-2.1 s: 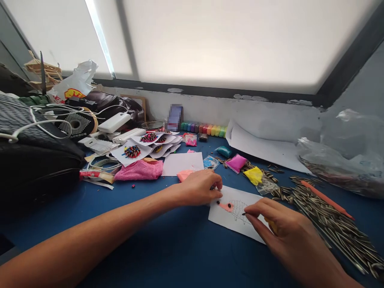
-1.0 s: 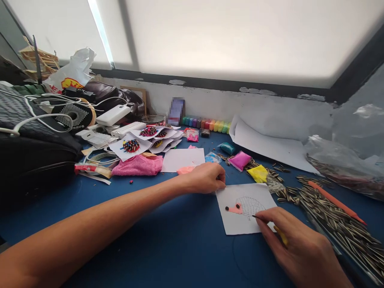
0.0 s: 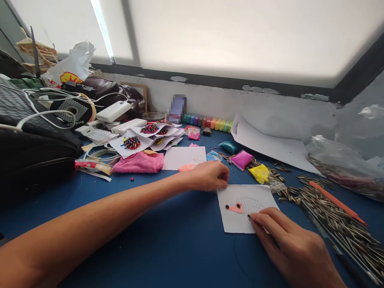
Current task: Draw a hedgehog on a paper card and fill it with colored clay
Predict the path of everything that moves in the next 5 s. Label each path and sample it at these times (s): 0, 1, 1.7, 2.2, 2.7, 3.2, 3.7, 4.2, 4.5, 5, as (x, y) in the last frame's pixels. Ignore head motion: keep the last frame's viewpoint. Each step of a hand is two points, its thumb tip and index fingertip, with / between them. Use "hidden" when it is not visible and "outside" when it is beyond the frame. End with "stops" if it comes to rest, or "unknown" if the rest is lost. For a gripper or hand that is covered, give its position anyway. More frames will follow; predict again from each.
paper card with hedgehog drawing: (247, 208) (247, 208) (248, 208) (248, 208) (248, 209) (249, 209) (254, 221) stops
yellow clay lump: hidden hidden hidden hidden hidden hidden (301, 248) (314, 236) (317, 235) (306, 234)
clear bag of black clay: hidden hidden hidden hidden hidden hidden (247, 197) (262, 204) (260, 206) (256, 214)
left hand: (223, 186)/(223, 186) (223, 185)/(223, 186) (222, 186)/(223, 186) (222, 185)/(222, 186) (222, 185)/(223, 186) (223, 185)/(224, 186) (253, 185)/(261, 186) (270, 208)/(272, 189) (267, 210)/(263, 194) (263, 208)/(267, 214)
right hand: (258, 220)/(251, 221) (259, 224)/(250, 222) (270, 242)/(253, 219) (268, 239)/(252, 216) (266, 238)/(250, 214) (269, 241)/(254, 217) (268, 223)/(259, 224) (278, 208)/(274, 222) (280, 210)/(284, 219) (268, 218)/(261, 206)

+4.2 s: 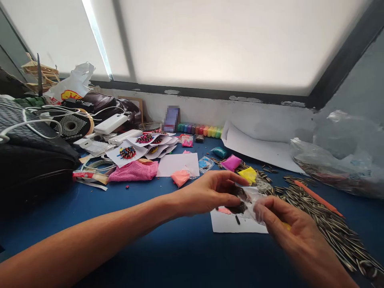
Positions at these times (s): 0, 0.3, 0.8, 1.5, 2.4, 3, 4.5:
clear bag of black clay: (244, 202) (243, 204) (240, 212) (240, 216) (222, 232) (217, 230) (215, 243)
left hand: (249, 204)/(253, 187) (247, 206)/(246, 193) (245, 206)/(249, 211) (243, 211)/(251, 213) (259, 212)/(250, 222) (256, 213)/(248, 218) (255, 203)/(271, 241)
right hand: (256, 204)/(255, 218) (260, 207)/(265, 215) (250, 215)/(245, 204) (253, 217)/(253, 219) (253, 216)/(249, 206) (254, 210)/(249, 204) (249, 216)/(247, 204)

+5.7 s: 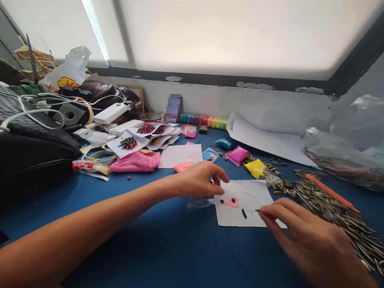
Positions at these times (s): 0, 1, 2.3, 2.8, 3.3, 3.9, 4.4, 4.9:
yellow clay lump: hidden hidden hidden hidden hidden (280, 235) (276, 231) (268, 231)
small black clay strip: (257, 210) (252, 212) hidden (249, 211) (252, 214) (250, 212) (250, 212) hidden
clear bag of black clay: (201, 202) (198, 209) (197, 208) (197, 209) (197, 209) (199, 210) (199, 210) (201, 212)
left hand: (225, 194)/(230, 185) (224, 208)/(229, 189) stops
right hand: (269, 214)/(260, 215) (261, 216)/(256, 221) unknown

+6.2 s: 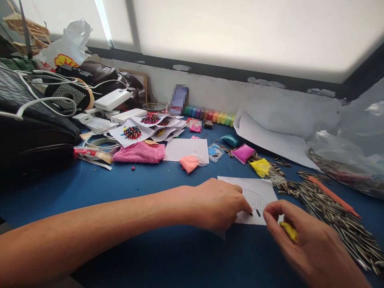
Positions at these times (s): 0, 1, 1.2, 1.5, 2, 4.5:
paper card with hedgehog drawing: (254, 198) (252, 201) (252, 201) (251, 203) (258, 207) (258, 207)
yellow clay lump: (289, 231) hidden hidden hidden (317, 232) (319, 221)
clear bag of black clay: (217, 232) (200, 210) (201, 211) (200, 209) (237, 181) (220, 150)
left hand: (233, 217)/(253, 217) (226, 207)/(227, 198) (226, 207)/(230, 197) (228, 209)/(231, 196) (255, 159)/(252, 170) (226, 140)/(233, 132)
right hand: (266, 213)/(268, 224) (275, 233)/(249, 210) (276, 232)/(250, 207) (282, 228)/(261, 211) (280, 206)/(274, 222) (303, 192)/(293, 214)

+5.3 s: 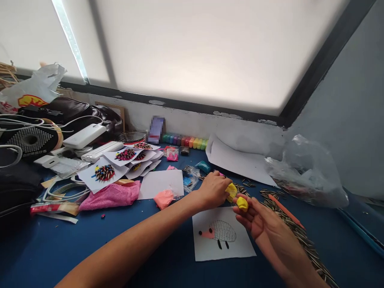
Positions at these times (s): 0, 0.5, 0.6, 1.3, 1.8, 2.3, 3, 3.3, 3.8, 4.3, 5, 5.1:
yellow clay lump: (242, 204) (251, 202) (250, 202) (241, 213) (240, 209) (242, 210) (228, 218) (225, 220) (227, 232) (227, 225) stops
left hand: (228, 191)/(231, 185) (253, 204)/(252, 207) (255, 206)/(252, 211) (248, 211)/(240, 213) (248, 207)/(242, 202) (255, 217)/(244, 219) (231, 218)/(225, 217) (228, 225)/(223, 218) (237, 245)/(223, 237) (236, 233)/(219, 227) (235, 230)/(226, 223) (235, 230)/(229, 220)
right hand: (248, 195)/(239, 194) (248, 202)/(245, 194) (249, 203)/(246, 192) (239, 216)/(232, 218) (240, 214)/(237, 210) (246, 209)/(239, 220) (236, 212)/(226, 213) (231, 217)/(226, 230) (228, 222)/(225, 238) (239, 216)/(230, 221) (240, 215)/(242, 232) (242, 216)/(249, 241)

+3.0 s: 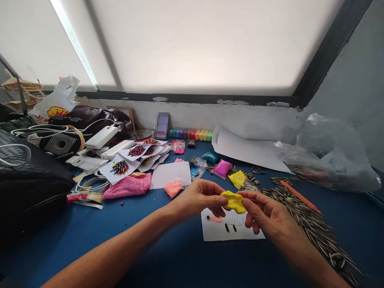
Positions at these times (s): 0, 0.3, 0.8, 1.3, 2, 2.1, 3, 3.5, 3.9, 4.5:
yellow clay lump: (233, 202) (231, 204) (233, 215) (233, 208) (231, 206) (231, 206) (235, 217) (239, 220) (236, 212) (235, 201)
left hand: (235, 201)/(231, 201) (233, 208)/(230, 203) (242, 226)/(230, 220) (242, 215)/(226, 211) (240, 211)/(232, 207) (240, 212)/(236, 205) (240, 223)/(236, 224) (244, 226)/(239, 229) (241, 219)/(238, 219) (236, 203)/(232, 205)
right hand: (240, 195)/(233, 199) (236, 201)/(233, 213) (233, 205)/(232, 220) (245, 200)/(237, 205) (246, 199)/(250, 216) (249, 200)/(257, 223) (234, 207)/(230, 204) (237, 202)/(231, 203) (254, 197)/(248, 210) (249, 194)/(246, 202)

